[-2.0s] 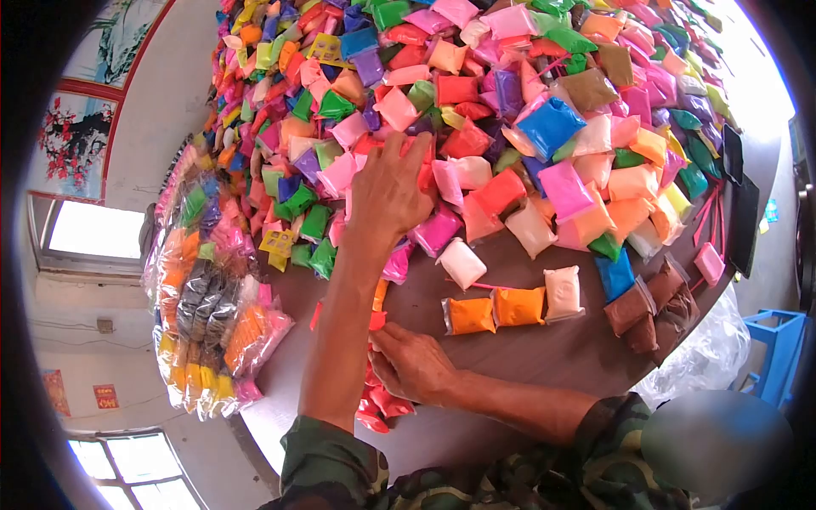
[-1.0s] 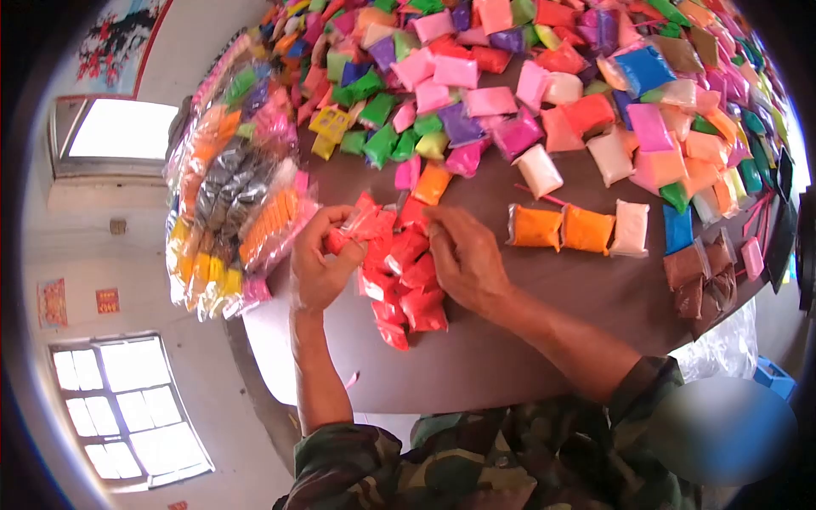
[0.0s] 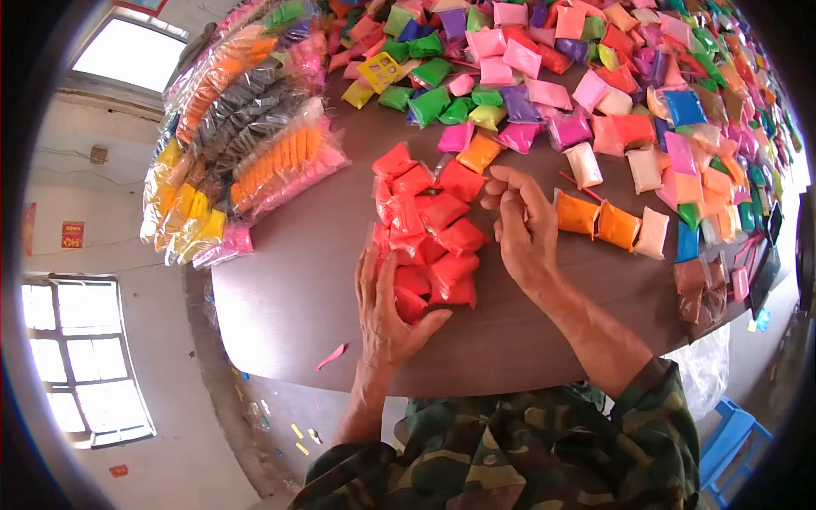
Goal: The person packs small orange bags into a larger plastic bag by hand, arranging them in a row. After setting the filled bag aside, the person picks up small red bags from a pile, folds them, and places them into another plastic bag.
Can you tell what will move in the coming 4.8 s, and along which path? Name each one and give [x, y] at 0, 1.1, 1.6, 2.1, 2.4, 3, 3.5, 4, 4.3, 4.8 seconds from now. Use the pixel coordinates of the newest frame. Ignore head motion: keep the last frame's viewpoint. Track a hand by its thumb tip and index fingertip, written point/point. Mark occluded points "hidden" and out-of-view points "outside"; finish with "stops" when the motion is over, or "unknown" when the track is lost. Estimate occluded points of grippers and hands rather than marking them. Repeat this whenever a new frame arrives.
small red bag: [459, 237] [465, 237] [482, 252] stops
small red bag: [380, 241] [357, 250] stops
small orange bag: [576, 214] [576, 214] [576, 214] [560, 229] [561, 222] [561, 222] [566, 220] [564, 233] [570, 239] [575, 238]
small orange bag: [618, 226] [618, 226] [607, 222] [596, 235] hidden hidden hidden [599, 244] [606, 250] [615, 253]
left hand: [444, 308]/[394, 253] [423, 334]/[404, 315] [424, 336]/[412, 320] [434, 342]/[422, 324] [433, 346]/[429, 327] [435, 343]/[429, 322] [437, 345]/[431, 323] [438, 341]/[433, 320] [437, 340]/[432, 319] [475, 424]/[478, 420]
right hand: [507, 193]/[493, 173] [457, 255]/[469, 224] [577, 248]/[597, 221] [572, 250]/[583, 230] [578, 244]/[588, 223] [584, 250]/[594, 230] [590, 253]/[604, 242] [583, 271]/[598, 264] [590, 275]/[611, 265] [650, 356]/[643, 361]

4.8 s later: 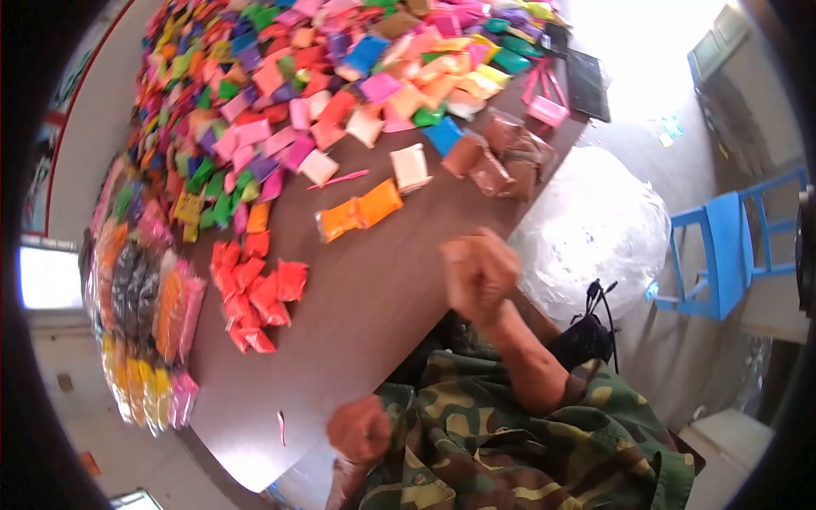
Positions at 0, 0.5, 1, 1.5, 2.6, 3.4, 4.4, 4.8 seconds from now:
left hand: [381, 411]/[375, 406] [354, 392]/[361, 400] [355, 404]/[361, 411] [358, 384]/[363, 390] [389, 409]/[388, 402] [382, 379]/[360, 358] [383, 383]/[358, 363] [383, 386]/[357, 361]
right hand: [454, 248]/[454, 258] [496, 257]/[502, 258] [509, 290]/[505, 282] [519, 312]/[525, 314] [526, 293]/[527, 301] [550, 289]/[547, 290] [557, 285]/[554, 286] [550, 280]/[545, 286]

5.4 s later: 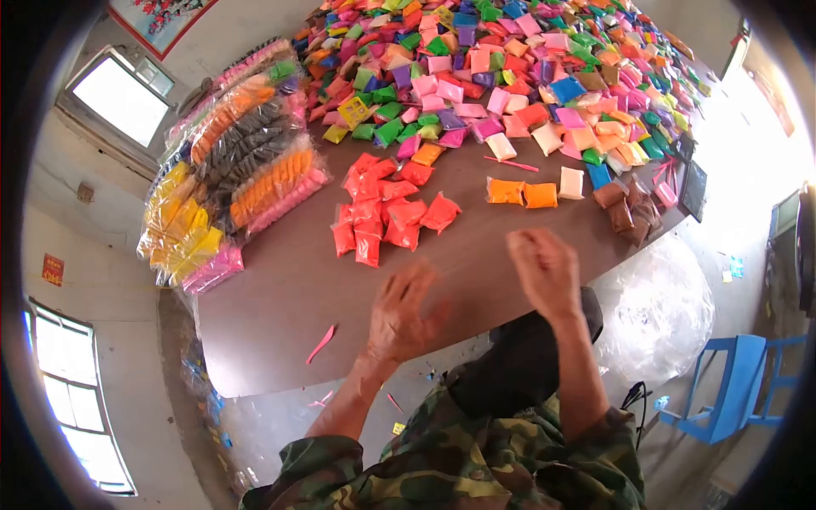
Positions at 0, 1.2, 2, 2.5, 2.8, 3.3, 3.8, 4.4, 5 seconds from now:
left hand: [443, 304]/[433, 274] [430, 240]/[434, 221] stops
right hand: [516, 242]/[516, 241] [489, 258]/[491, 256] stops

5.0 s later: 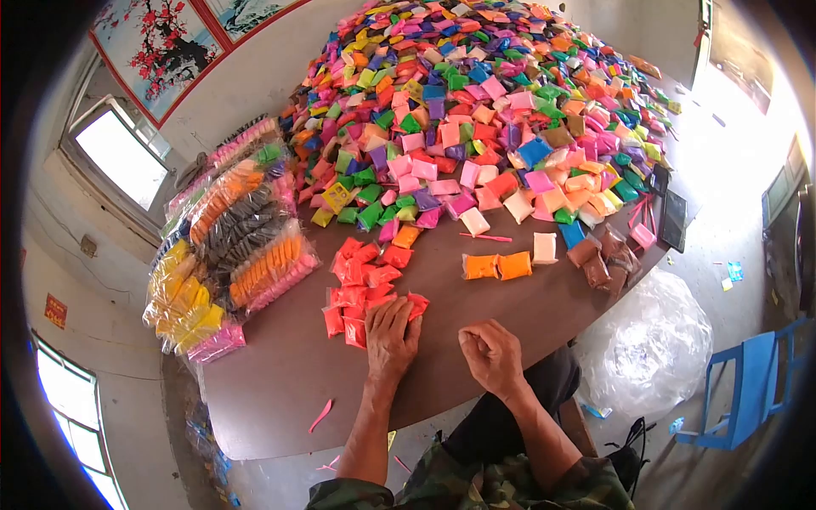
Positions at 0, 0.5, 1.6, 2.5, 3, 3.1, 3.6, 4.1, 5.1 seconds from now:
small red bag: [416, 306] [416, 306] [435, 360] [441, 363] [432, 358] [433, 358] [440, 357] [441, 359] [441, 369]
left hand: [417, 317]/[409, 303] [418, 319]/[409, 304] [437, 370]/[428, 356] [433, 365]/[429, 359] [437, 365]/[428, 359] [436, 365]/[427, 359] [434, 365]/[430, 355] [434, 368]/[430, 360] [441, 370]/[436, 361]
right hand: [464, 337]/[465, 334] [464, 336]/[464, 332] [446, 363]/[452, 347] [449, 358]/[454, 352] [443, 364]/[456, 354] [444, 365]/[456, 351] [448, 362]/[458, 348] [450, 361]/[450, 351] [447, 358]/[451, 351]

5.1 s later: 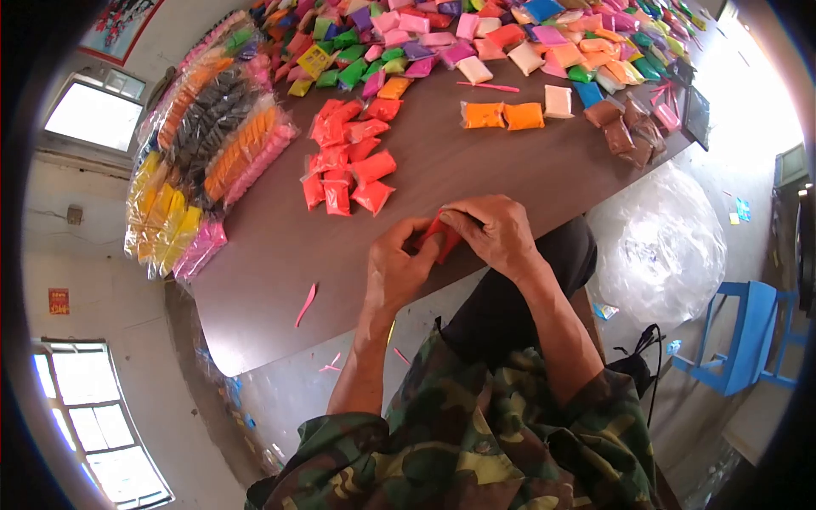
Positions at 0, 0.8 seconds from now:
right hand: [445, 217]/[450, 209] [472, 196]/[480, 191]

